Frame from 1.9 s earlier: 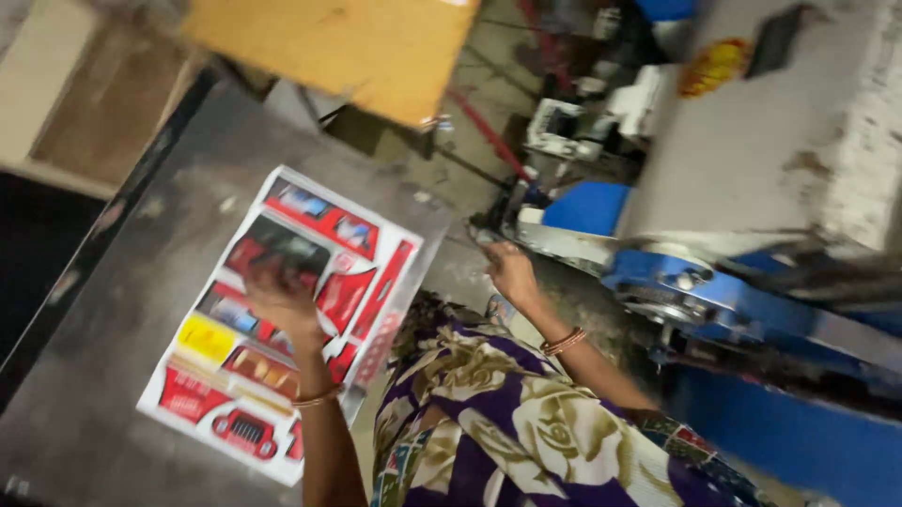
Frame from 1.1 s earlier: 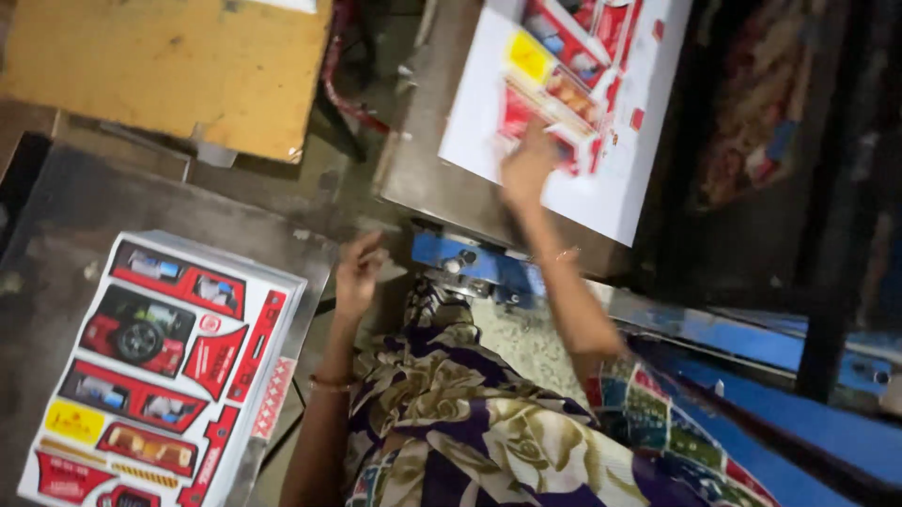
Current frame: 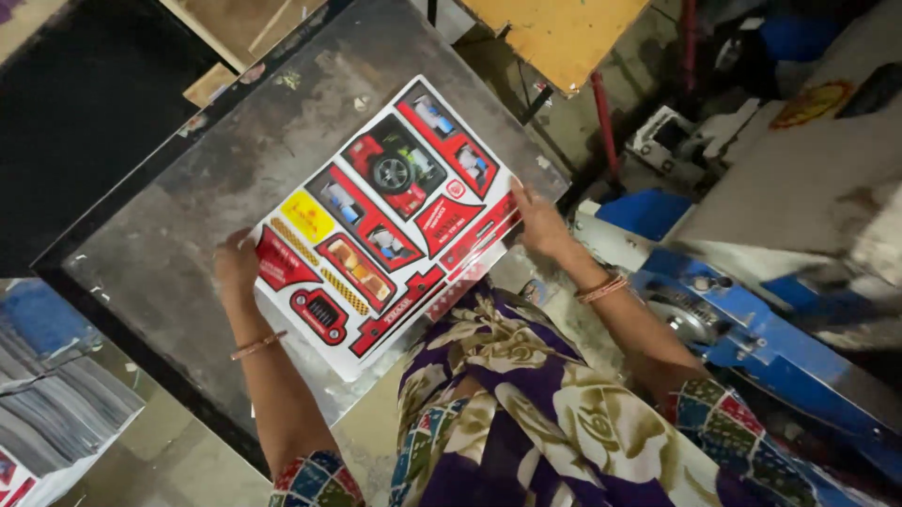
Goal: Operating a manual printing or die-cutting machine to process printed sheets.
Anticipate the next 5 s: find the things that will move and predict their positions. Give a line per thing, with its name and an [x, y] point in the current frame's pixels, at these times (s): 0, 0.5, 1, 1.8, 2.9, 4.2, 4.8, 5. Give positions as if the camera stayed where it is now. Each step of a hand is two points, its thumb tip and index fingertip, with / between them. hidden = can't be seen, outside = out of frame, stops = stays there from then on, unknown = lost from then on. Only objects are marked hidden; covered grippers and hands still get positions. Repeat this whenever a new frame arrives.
red jeep sticker sheet: hidden hidden hidden [547, 149] [448, 231] [448, 231] hidden hidden
red jeep sticker sheet: hidden hidden hidden hidden hidden [604, 118] [401, 267] [409, 256]
left hand: [250, 243]/[237, 232] [307, 194]/[293, 186] [605, 178]/[608, 158] [373, 198]/[372, 195] [302, 209]/[285, 200] [423, 187]/[411, 187] [254, 290]/[219, 282] [279, 253]/[277, 250]
right hand: [514, 240]/[518, 178] [552, 233]/[568, 203] outside [578, 203]/[583, 182] [555, 241]/[571, 201] [596, 234]/[604, 207] [520, 261]/[529, 203] [542, 250]/[546, 203]

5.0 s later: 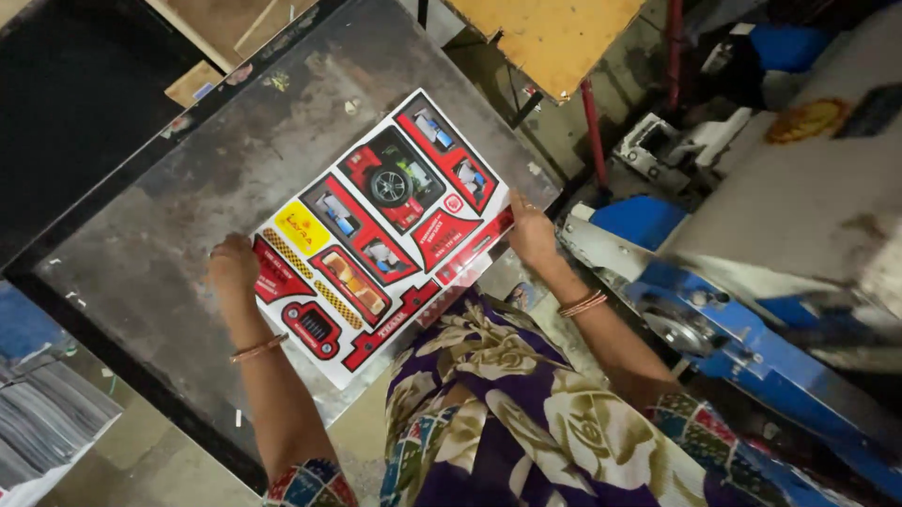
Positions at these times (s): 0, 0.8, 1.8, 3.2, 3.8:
red jeep sticker sheet: [375, 237] [407, 213] [407, 213] hidden hidden
red jeep sticker sheet: hidden hidden [388, 165] [430, 209] [430, 209]
left hand: [244, 239]/[242, 237] [587, 208]/[586, 183] [290, 228]/[280, 214] [539, 191]/[537, 167] [644, 212]/[644, 191]
right hand: [509, 236]/[513, 189] outside/[891, 294] [508, 221]/[507, 203] [809, 262]/[808, 260] [735, 198]/[759, 197]

